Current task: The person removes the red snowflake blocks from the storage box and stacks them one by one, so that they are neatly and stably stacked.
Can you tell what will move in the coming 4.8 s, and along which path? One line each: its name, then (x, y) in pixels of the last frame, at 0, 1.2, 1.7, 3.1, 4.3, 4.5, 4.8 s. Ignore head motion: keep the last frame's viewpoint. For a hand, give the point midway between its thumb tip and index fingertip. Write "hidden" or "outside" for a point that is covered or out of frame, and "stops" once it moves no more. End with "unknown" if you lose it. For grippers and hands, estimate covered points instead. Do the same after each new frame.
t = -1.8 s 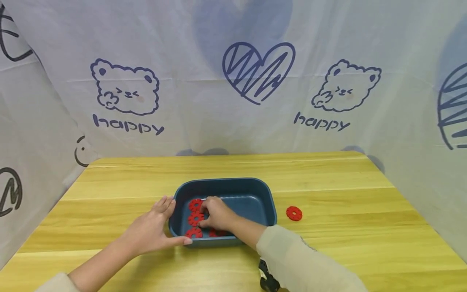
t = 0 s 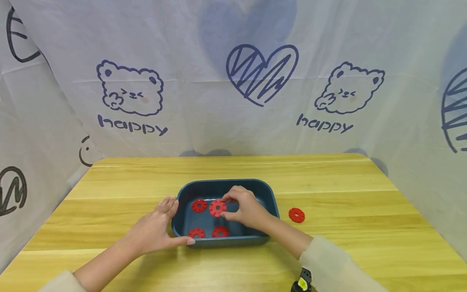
red snowflake block: (217, 208) (250, 203) (264, 202) (296, 212) stops
right hand: (220, 205) (251, 203) (265, 203) (295, 211) stops

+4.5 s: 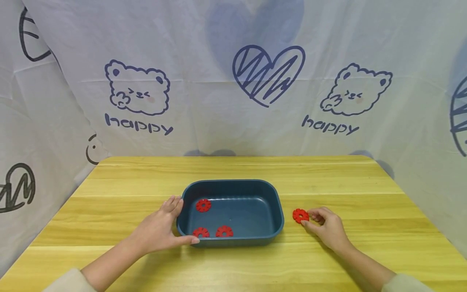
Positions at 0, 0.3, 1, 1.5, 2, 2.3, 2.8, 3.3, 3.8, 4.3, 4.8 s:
right hand: (299, 215) (300, 214) (286, 182) (258, 181) (233, 188) (224, 195) (219, 213) (225, 226) stops

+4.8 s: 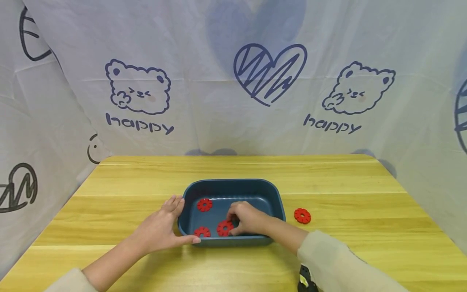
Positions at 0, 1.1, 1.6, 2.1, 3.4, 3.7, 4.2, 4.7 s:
red snowflake block: (225, 228) (241, 205) (257, 200) (276, 198) (302, 213) stops
right hand: (227, 224) (243, 204) (258, 200) (276, 199) (301, 211) stops

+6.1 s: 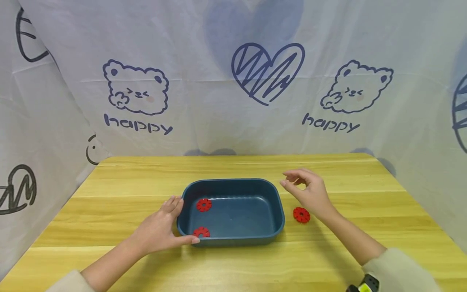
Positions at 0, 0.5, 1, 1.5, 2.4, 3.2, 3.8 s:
right hand: (278, 178) (244, 181) (216, 195) (205, 213) (207, 228) (204, 227) (204, 226)

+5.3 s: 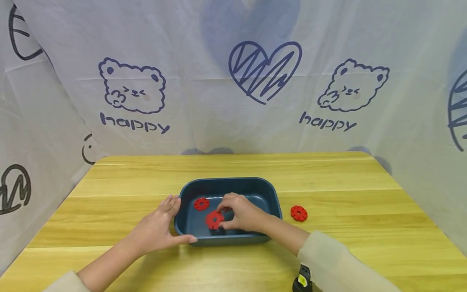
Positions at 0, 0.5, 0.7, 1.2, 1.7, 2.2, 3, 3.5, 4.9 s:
red snowflake block: (215, 220) (230, 209) (239, 207) (262, 203) (282, 202) (294, 206) (298, 211) stops
right hand: (217, 216) (233, 207) (241, 205) (263, 202) (282, 201) (293, 205) (297, 210) stops

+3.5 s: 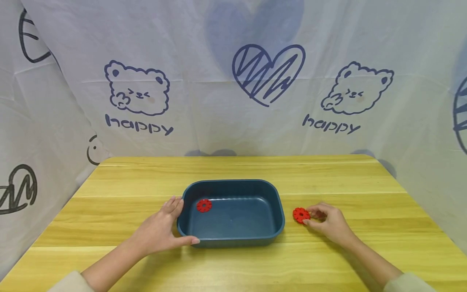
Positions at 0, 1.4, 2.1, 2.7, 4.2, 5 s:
right hand: (300, 213) (299, 214) (290, 209) (291, 210) (254, 172) (220, 180)

